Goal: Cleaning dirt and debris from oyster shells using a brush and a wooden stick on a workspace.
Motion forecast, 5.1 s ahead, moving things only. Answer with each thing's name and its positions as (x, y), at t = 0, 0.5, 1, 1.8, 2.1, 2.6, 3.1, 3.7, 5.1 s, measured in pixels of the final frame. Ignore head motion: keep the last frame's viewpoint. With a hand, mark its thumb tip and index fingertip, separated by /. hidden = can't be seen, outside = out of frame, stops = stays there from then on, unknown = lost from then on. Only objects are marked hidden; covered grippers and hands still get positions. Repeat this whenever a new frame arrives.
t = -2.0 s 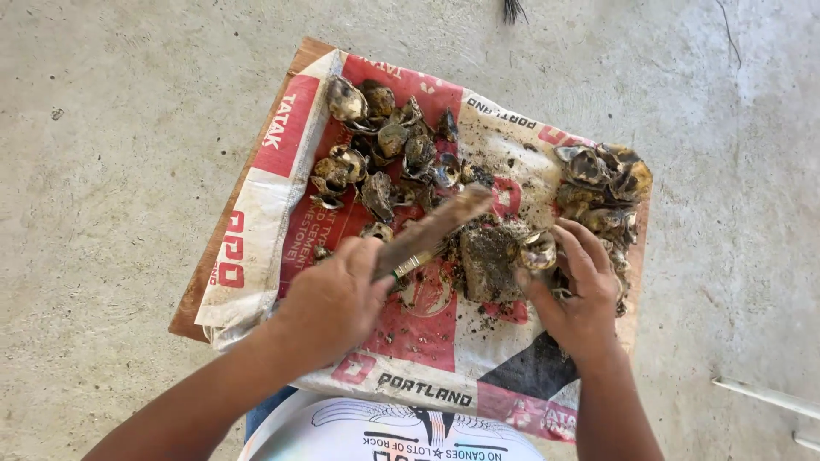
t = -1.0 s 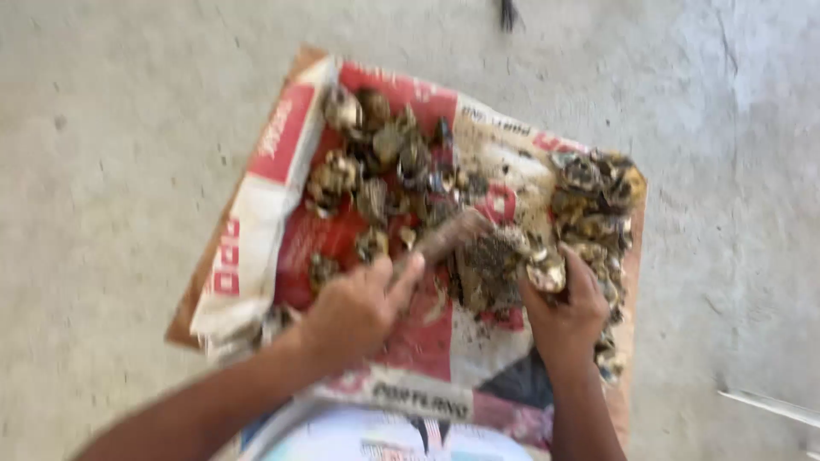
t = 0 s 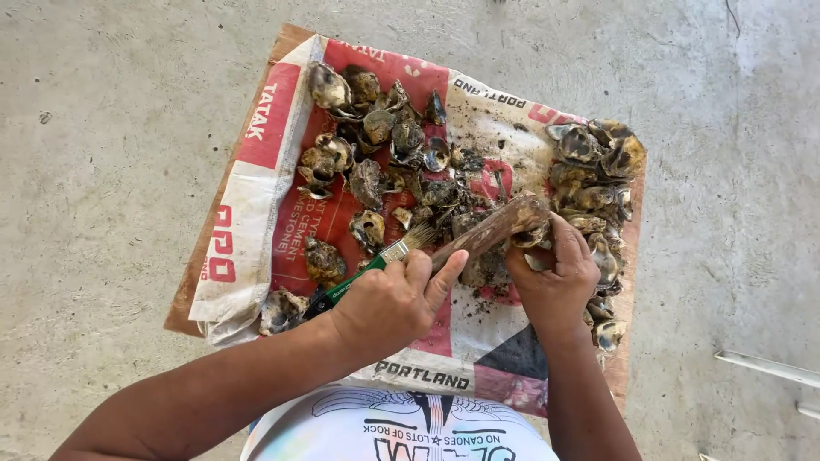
wooden stick: (477, 239) (518, 241) (469, 228) (471, 230) (493, 229) (477, 244) (472, 229) (472, 231) (463, 234)
oyster shell cluster: (533, 232) (530, 230) (528, 228) (531, 223) (534, 233) (526, 237) (515, 244) (520, 242) (514, 255)
left hand: (419, 283)/(458, 247) (443, 298)/(470, 253) (418, 275)/(455, 231) (448, 278)/(449, 261) (442, 271)/(447, 268) (456, 281)/(450, 232) (441, 258)/(448, 208) (453, 262)/(430, 265) (437, 264)/(412, 245)
right hand: (514, 241)/(545, 210) (506, 242)/(527, 224) (519, 243)/(544, 207) (513, 237)/(538, 224) (520, 242)/(548, 204) (511, 245)/(540, 202) (515, 254)/(539, 216) (518, 252)/(539, 212) (522, 272)/(532, 224)

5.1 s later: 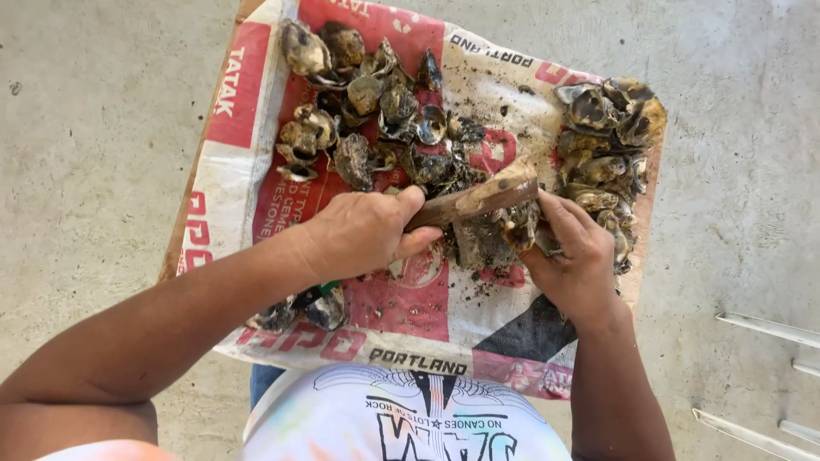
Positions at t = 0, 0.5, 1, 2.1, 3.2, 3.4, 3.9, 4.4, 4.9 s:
wooden stick: (464, 205) (473, 212) (489, 234) (458, 230) (446, 249) (442, 253) (475, 247) (470, 224) (458, 225)
oyster shell cluster: (520, 227) (540, 223) (564, 266) (530, 246) (520, 237) (516, 238) (527, 231) (538, 224) (525, 208)
left hand: (435, 239)/(408, 217) (436, 257)/(402, 232) (443, 275)/(419, 241) (436, 267)/(406, 239) (418, 290)/(393, 272) (409, 292)/(387, 264) (448, 293)/(419, 266) (445, 263)/(417, 242) (430, 270)/(412, 236)
right hand: (528, 244)/(542, 192) (538, 234)/(549, 203) (568, 237)/(566, 210) (532, 255)/(543, 235) (521, 242)/(534, 220) (523, 245)/(531, 219) (544, 234)/(546, 206) (537, 220)/(554, 186) (509, 228)/(544, 174)

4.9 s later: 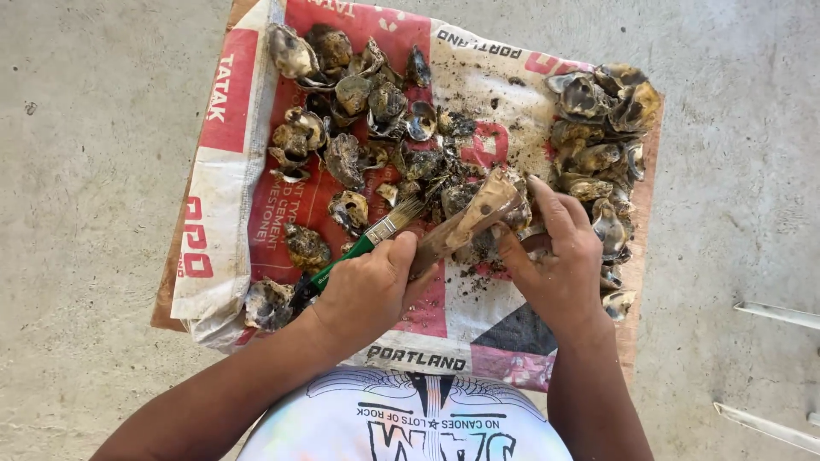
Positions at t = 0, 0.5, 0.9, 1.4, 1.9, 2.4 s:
wooden stick: (454, 229) (460, 217) (452, 215) (458, 214) (465, 221) (444, 202)
oyster shell cluster: (519, 211) (527, 198) (529, 208) (519, 217) (532, 217) (549, 265)
left hand: (428, 274)/(409, 241) (427, 262)/(408, 249) (430, 255)/(405, 238) (432, 254)/(407, 236) (433, 258)/(409, 238) (425, 248)/(394, 230)
right hand: (504, 231)/(536, 176) (516, 231)/(538, 185) (546, 224)/(542, 185) (526, 243)/(531, 175) (543, 232)/(546, 195) (566, 262)/(560, 236)

